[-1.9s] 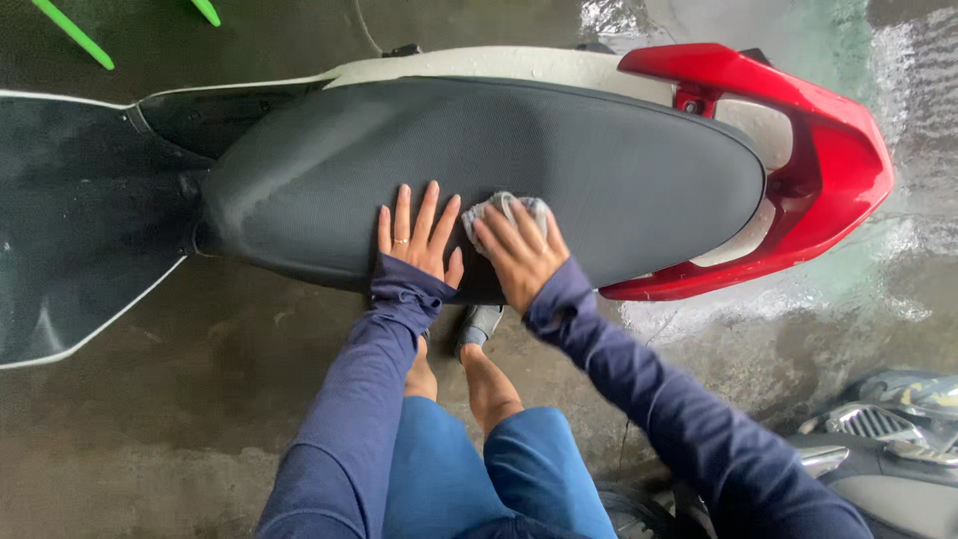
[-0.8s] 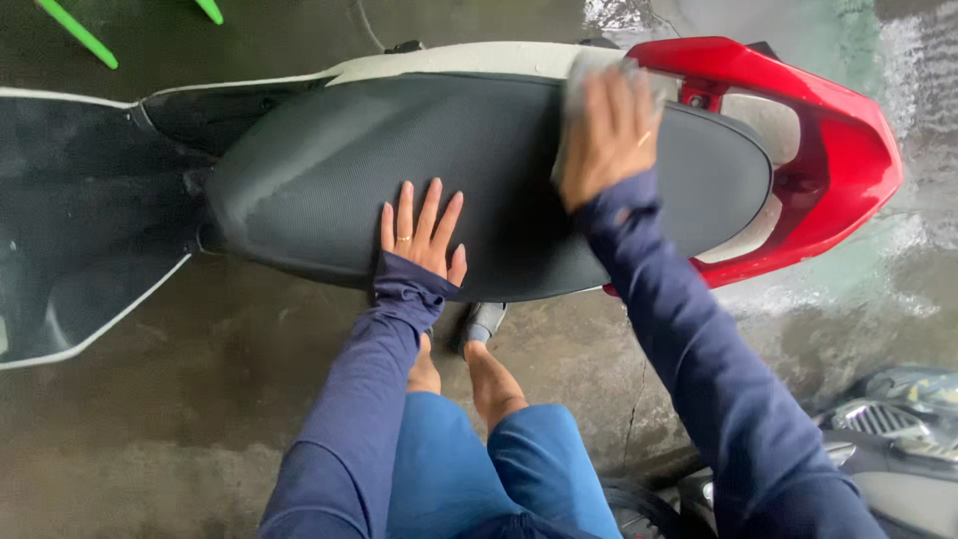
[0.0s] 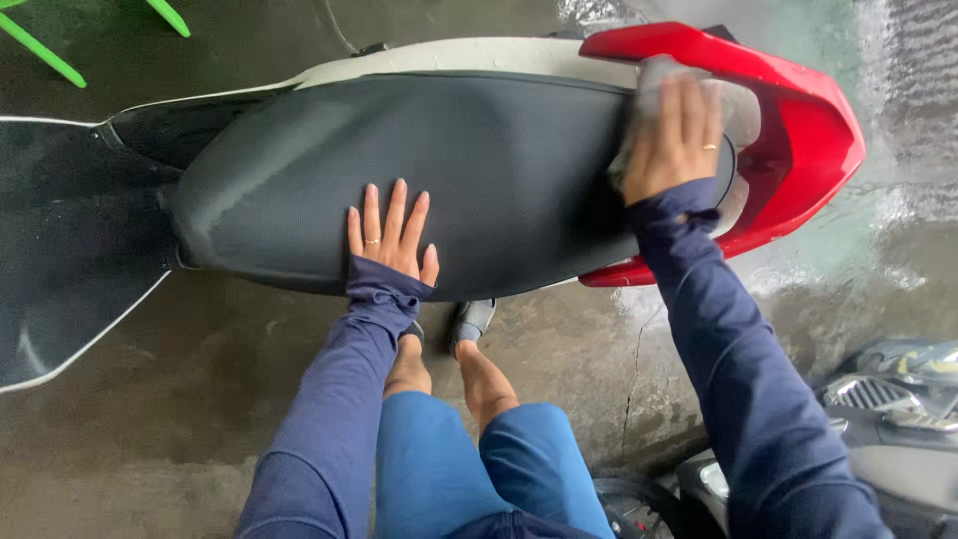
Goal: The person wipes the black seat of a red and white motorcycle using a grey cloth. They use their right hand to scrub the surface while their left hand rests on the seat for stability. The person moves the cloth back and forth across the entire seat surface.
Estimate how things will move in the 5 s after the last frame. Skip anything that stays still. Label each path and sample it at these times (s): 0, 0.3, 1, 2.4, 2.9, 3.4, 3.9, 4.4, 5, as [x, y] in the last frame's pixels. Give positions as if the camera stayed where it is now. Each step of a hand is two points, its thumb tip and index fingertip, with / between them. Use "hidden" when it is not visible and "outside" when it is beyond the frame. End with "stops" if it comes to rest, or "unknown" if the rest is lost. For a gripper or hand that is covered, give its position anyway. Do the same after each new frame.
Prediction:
grey cloth: [662, 99] [694, 123] [609, 238] [412, 56] [437, 102] [383, 99] [352, 109] [368, 162] [347, 178]
left hand: [432, 246]/[427, 194] [430, 247]/[425, 194] [430, 247]/[427, 195] [413, 75]/[423, 39] [466, 138]/[466, 86] [414, 125]/[405, 82] [386, 149]/[365, 103] [386, 182]/[378, 139] [324, 178]/[317, 144]
right hand: [627, 135]/[630, 94] [672, 156]/[689, 107] [602, 257]/[592, 228] [552, 196]/[550, 140] stops

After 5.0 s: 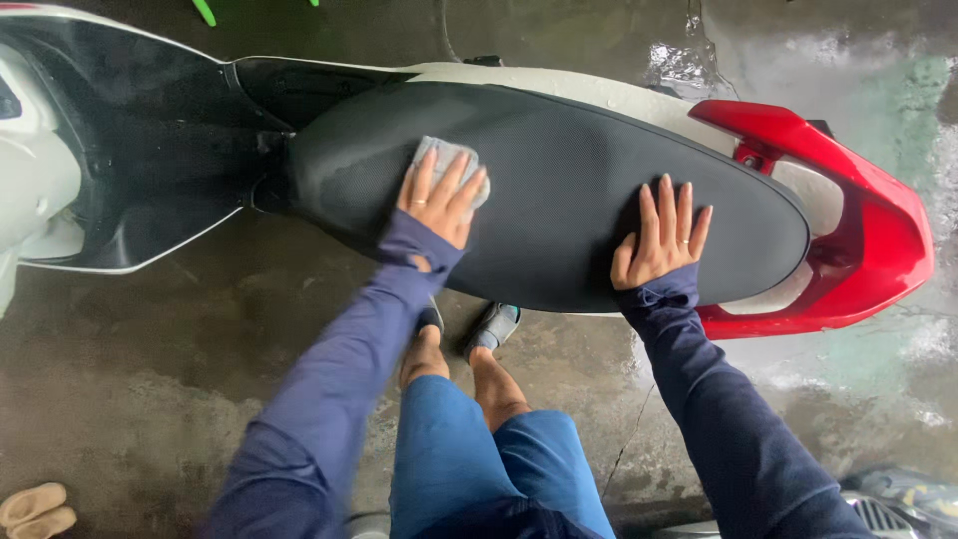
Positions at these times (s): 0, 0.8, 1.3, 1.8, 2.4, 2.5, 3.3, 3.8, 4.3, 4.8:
grey cloth: [451, 169] [336, 184] [455, 229] [526, 274] [574, 153] [598, 167] [555, 99] [505, 126] [437, 115] [399, 131]
left hand: [431, 164]/[437, 134] [391, 208]/[366, 179] [485, 260]/[487, 240] [533, 287]/[547, 263] [589, 186]/[604, 146] [603, 198]/[623, 163] [558, 130]/[577, 98] [515, 154]/[529, 114] [460, 140]/[459, 104] [429, 156]/[436, 138]

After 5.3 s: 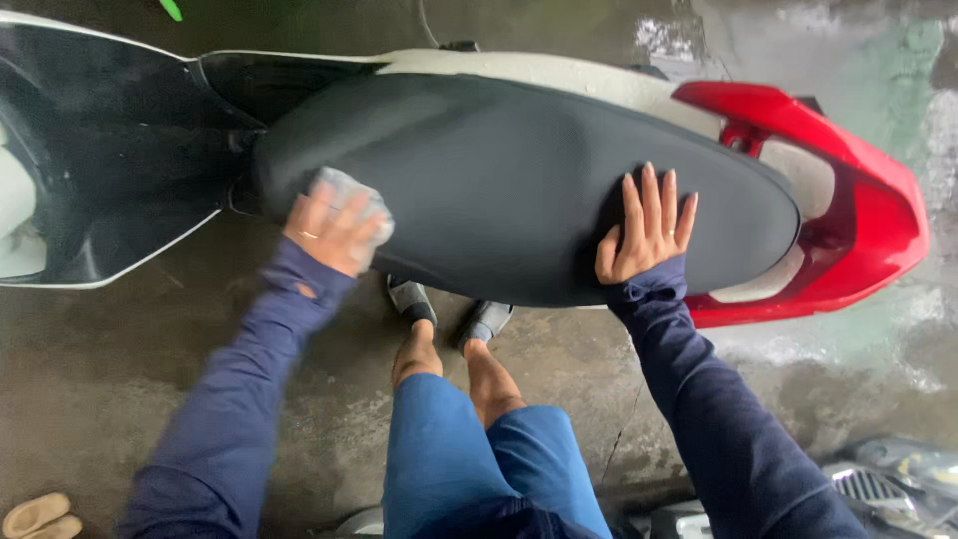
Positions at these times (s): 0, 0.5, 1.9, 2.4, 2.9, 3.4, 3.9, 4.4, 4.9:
grey cloth: [350, 205] [420, 212] [567, 118] [497, 84] [479, 112] [448, 147] [356, 134] [375, 218] [568, 200]
left hand: [366, 224]/[379, 199] [415, 210]/[404, 182] [566, 134]/[592, 98] [519, 113]/[521, 64] [484, 147]/[491, 105] [451, 162]/[468, 130] [391, 161]/[382, 126] [366, 214]/[349, 185] [589, 249]/[588, 194]

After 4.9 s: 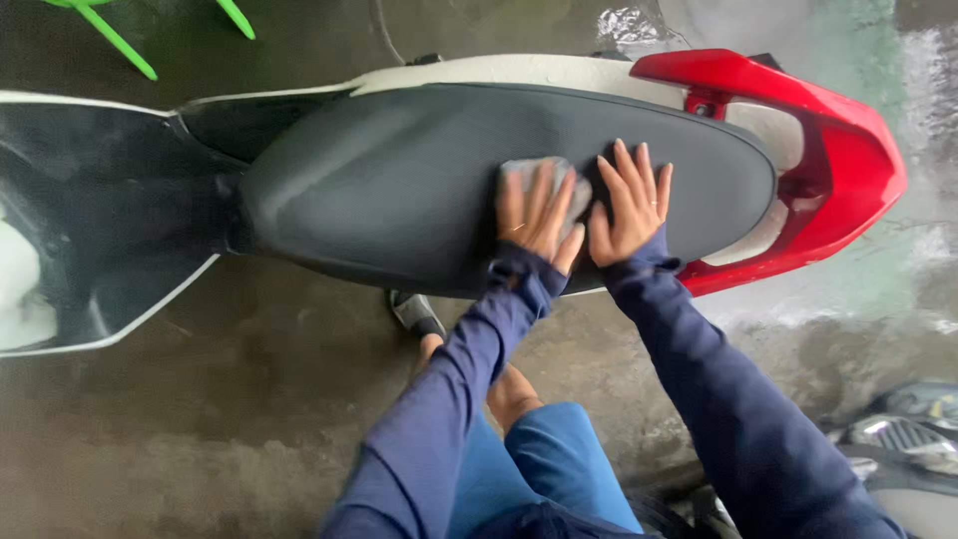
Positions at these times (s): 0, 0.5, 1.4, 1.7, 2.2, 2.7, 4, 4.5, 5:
grey cloth: [545, 186] [564, 167] [594, 142] [621, 154] [727, 169] [707, 218] [562, 74] [580, 106] [607, 158]
left hand: [574, 231]/[563, 177] [480, 239]/[473, 190] stops
right hand: [596, 210]/[600, 157] [545, 197]/[537, 153] [567, 154]/[565, 120] [598, 166]/[598, 128] [683, 191]/[701, 153] [663, 250]/[675, 214] [529, 114]/[525, 75] [554, 140]/[546, 102] [590, 166]/[587, 130]

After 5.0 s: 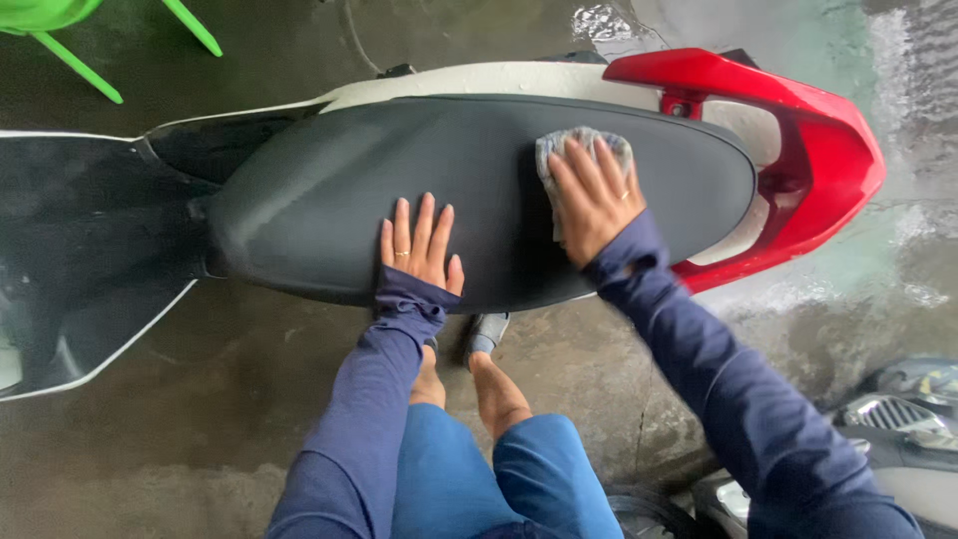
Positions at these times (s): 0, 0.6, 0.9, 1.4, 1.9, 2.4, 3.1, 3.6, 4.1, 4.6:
grey cloth: [584, 165] [704, 187] [691, 223] [601, 254] [522, 163] [481, 165] [592, 123] [631, 183] [687, 220] [477, 191]
left hand: [455, 257]/[450, 207] [454, 255]/[449, 204] [455, 255]/[450, 204] [454, 257]/[449, 205] [452, 253]/[450, 204] [451, 254]/[449, 206] [453, 253]/[451, 202] [455, 255]/[451, 204] [457, 256]/[452, 206] [509, 217]/[485, 169]
right hand: [567, 174]/[561, 137] [679, 209]/[686, 174] [675, 247]/[686, 213] [590, 273]/[584, 243] [498, 225]/[484, 193] [465, 173]/[447, 140] [573, 144]/[561, 113] [620, 205]/[620, 168] [664, 241]/[685, 211] [525, 201]/[518, 160]

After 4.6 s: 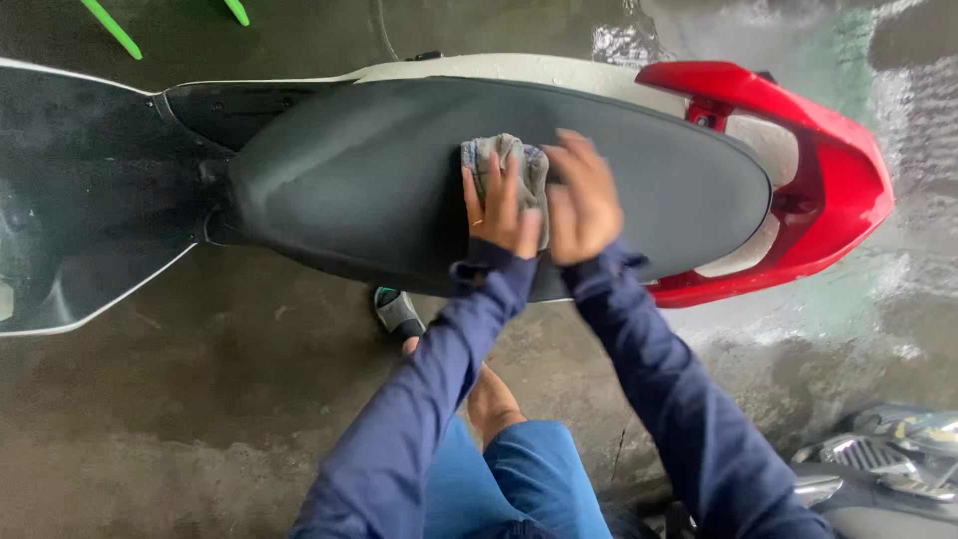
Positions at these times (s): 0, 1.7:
grey cloth: [506, 177] [414, 204]
left hand: [534, 206]/[517, 156] [362, 195]/[386, 190]
right hand: [553, 191]/[551, 150] [595, 213]/[597, 165]

